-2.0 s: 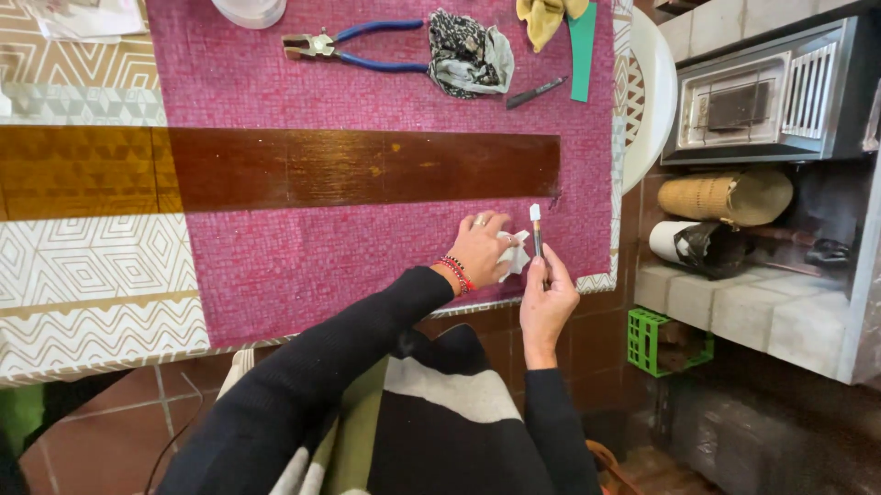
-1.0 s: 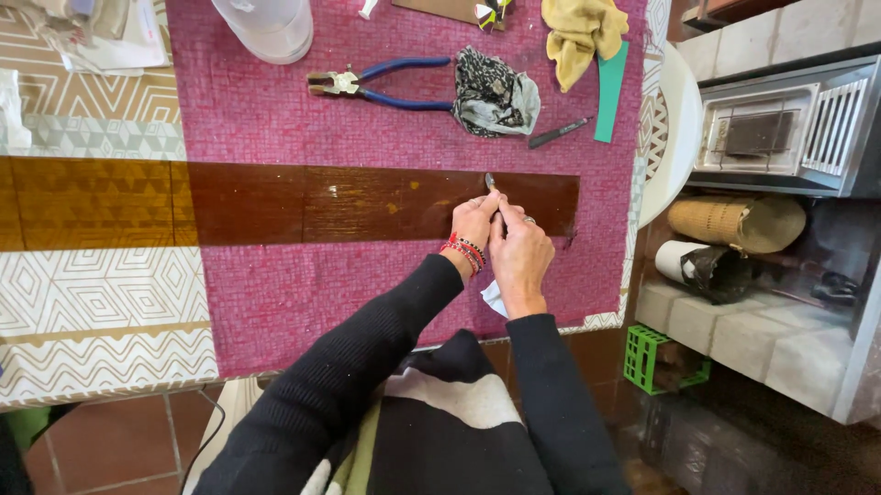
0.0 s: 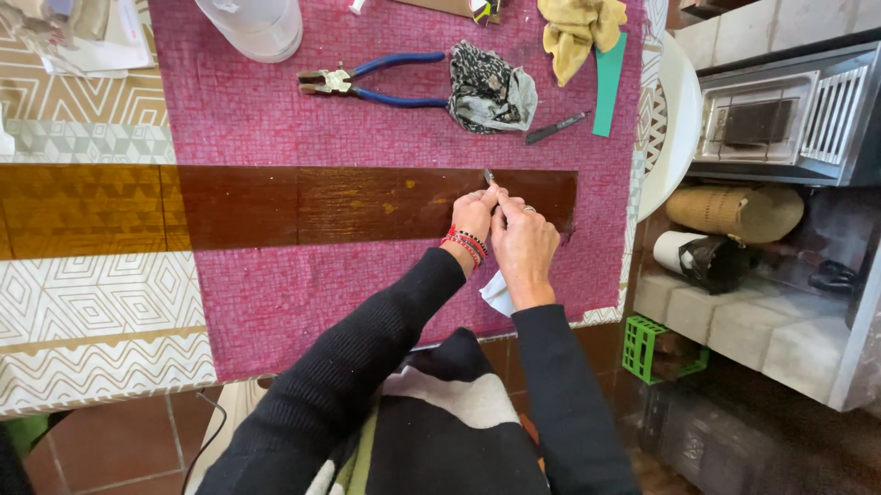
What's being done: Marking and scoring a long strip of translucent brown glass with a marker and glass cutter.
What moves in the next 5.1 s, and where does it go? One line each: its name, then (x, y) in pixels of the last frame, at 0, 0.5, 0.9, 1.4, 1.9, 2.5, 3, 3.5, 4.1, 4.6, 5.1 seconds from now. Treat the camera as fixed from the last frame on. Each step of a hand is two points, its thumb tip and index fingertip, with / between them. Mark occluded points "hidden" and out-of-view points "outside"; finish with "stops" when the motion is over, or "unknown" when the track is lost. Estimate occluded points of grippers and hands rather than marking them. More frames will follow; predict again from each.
glass cutter with black handle: (494, 193) (493, 190) (495, 190) (494, 190) (494, 192) (494, 199) (492, 206) (494, 219) (491, 240) (493, 252) (488, 262)
left hand: (494, 185)/(504, 191) (496, 183)/(505, 191) (497, 182)/(505, 192) (497, 182)/(504, 194) (497, 183)/(500, 197) (496, 192)/(501, 207) (493, 201)/(499, 214) (495, 212)/(502, 226) (493, 232)/(498, 247) (495, 243)/(499, 258) (491, 254)/(496, 266)
right hand: (500, 206)/(500, 196) (500, 201)/(502, 195) (502, 203)/(503, 193) (501, 204)/(502, 193) (503, 204)/(500, 194) (502, 215)/(503, 207) (499, 224)/(500, 216) (500, 239)/(502, 229) (496, 264)/(499, 248) (498, 277)/(500, 259) (493, 289)/(496, 273)

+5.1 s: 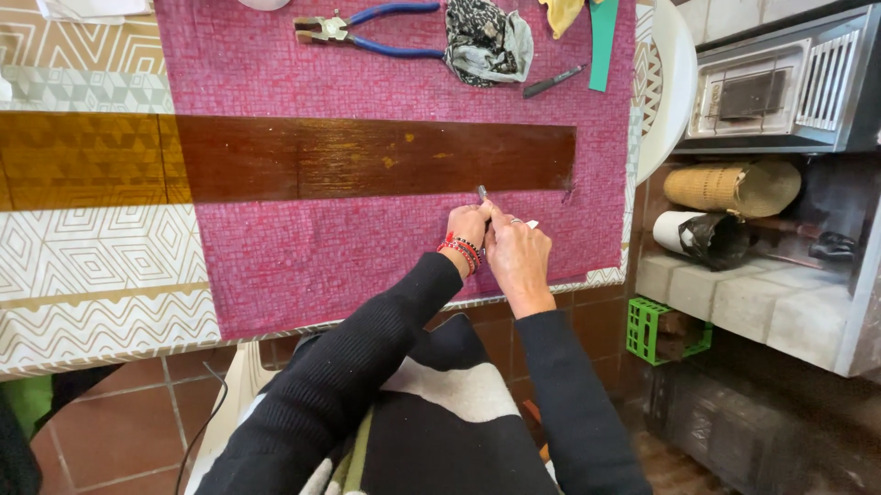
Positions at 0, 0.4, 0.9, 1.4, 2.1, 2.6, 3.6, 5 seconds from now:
glass cutter with black handle: (486, 205) (487, 212) (527, 239) (570, 217) (570, 211) (569, 210) (569, 205) (568, 189)
left hand: (489, 201)/(494, 215) (487, 210)/(494, 224) (523, 234)/(531, 247) (565, 214)/(572, 224) (560, 205)/(570, 216) (561, 203)/(569, 215) (561, 199)/(567, 214) (563, 185)/(568, 200)
right hand: (491, 225)/(494, 210) (490, 232)/(494, 218) (525, 258)/(534, 237) (579, 233)/(581, 216) (581, 221)/(581, 207) (583, 215)/(579, 204) (582, 208)/(579, 196) (580, 193)/(576, 182)

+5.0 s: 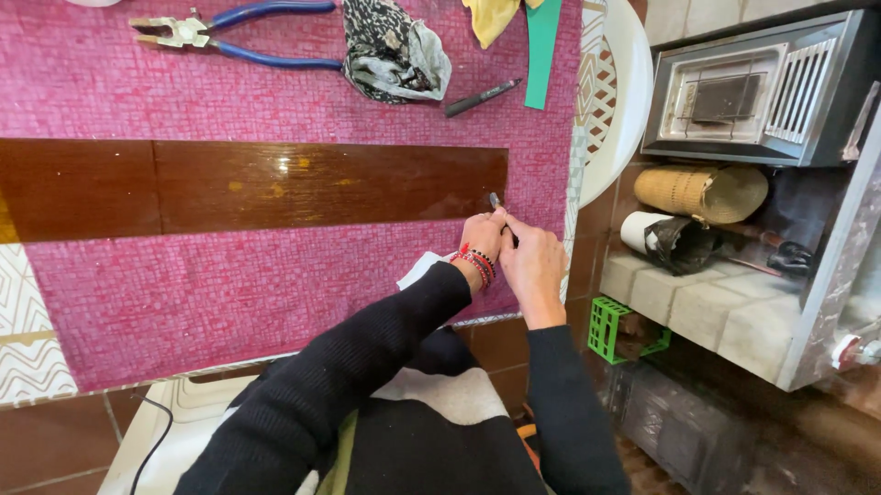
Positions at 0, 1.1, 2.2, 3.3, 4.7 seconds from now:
glass cutter with black handle: (502, 217) (507, 202) (513, 185) (475, 35) (484, 74)
blue-handled pliers: (231, 34) (231, 34) (231, 34) (231, 34) (545, 246)
left hand: (502, 208)/(509, 224) (506, 192)/(516, 210) (512, 174)/(519, 194) (359, 192)/(367, 172) (374, 244)/(378, 234)
right hand: (507, 227)/(505, 214) (513, 210)/(510, 198) (517, 191)/(513, 176) (476, 65)/(474, 35) (501, 265)/(507, 259)

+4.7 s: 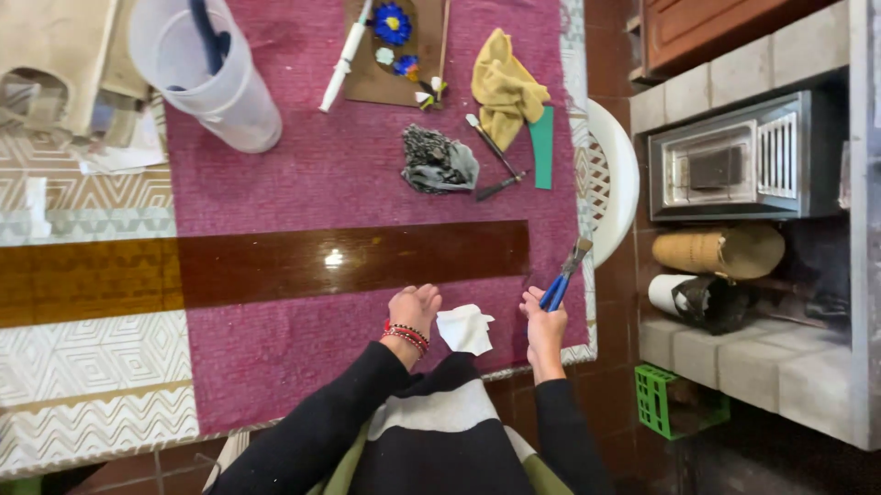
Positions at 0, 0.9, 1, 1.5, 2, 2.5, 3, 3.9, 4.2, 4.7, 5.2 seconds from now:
blue-handled pliers: (563, 278) (540, 250) (538, 248) (549, 259) (572, 296) (533, 314) (547, 339) (515, 314) (516, 311) (514, 311) (508, 315)
long brown glass strip: (268, 265) (268, 265) (268, 265) (260, 264) (253, 265) (245, 266) (243, 265) (245, 263) (246, 264) stops
left hand: (418, 291)/(420, 284) (423, 289)/(410, 282) (422, 290)/(407, 284) (434, 283)/(422, 282) (443, 283)/(440, 280) (443, 279)/(444, 274) (444, 280)/(444, 275) (447, 282)/(444, 278) stops
right hand: (528, 298)/(532, 293) (529, 279)/(531, 269) (528, 276)/(531, 266) (531, 285)/(532, 273) (558, 312)/(562, 315) (532, 338)/(543, 339) (545, 359)/(533, 363) (510, 337)/(500, 351) (512, 333)/(501, 345) (508, 335)/(520, 335) (501, 353)/(505, 352)

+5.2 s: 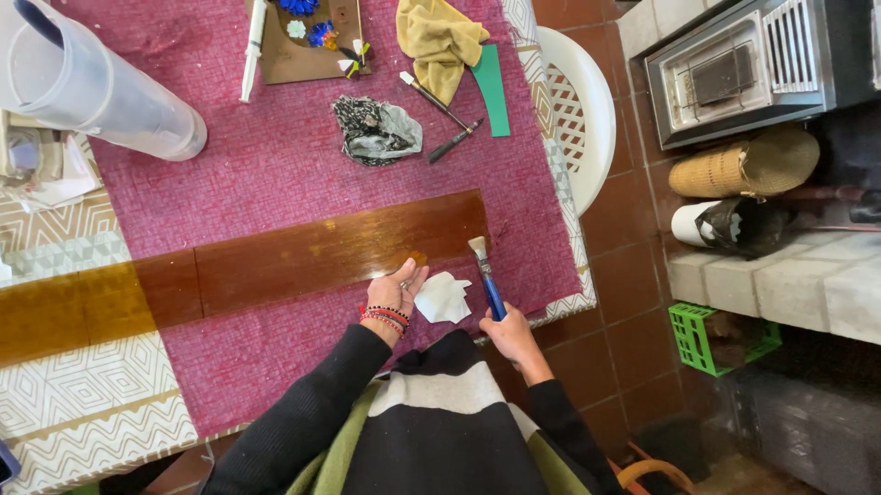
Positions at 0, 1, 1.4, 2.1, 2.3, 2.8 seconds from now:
blue-handled pliers: (489, 279) (494, 278) (519, 272) (520, 244) (521, 258) (514, 257)
narrow brown glass offcut: hidden (477, 218) (503, 210) (503, 183) (501, 193) (501, 193)
left hand: (410, 262)/(405, 256) (411, 263)/(407, 257) (408, 258)/(406, 252) (405, 260)/(406, 259) (402, 263)/(406, 260) (380, 251)/(399, 253)
right hand: (484, 321)/(490, 319) (506, 318)/(498, 305) (524, 310)/(514, 297) (525, 267)/(520, 263) (527, 279)/(521, 256) (502, 288)/(520, 293)

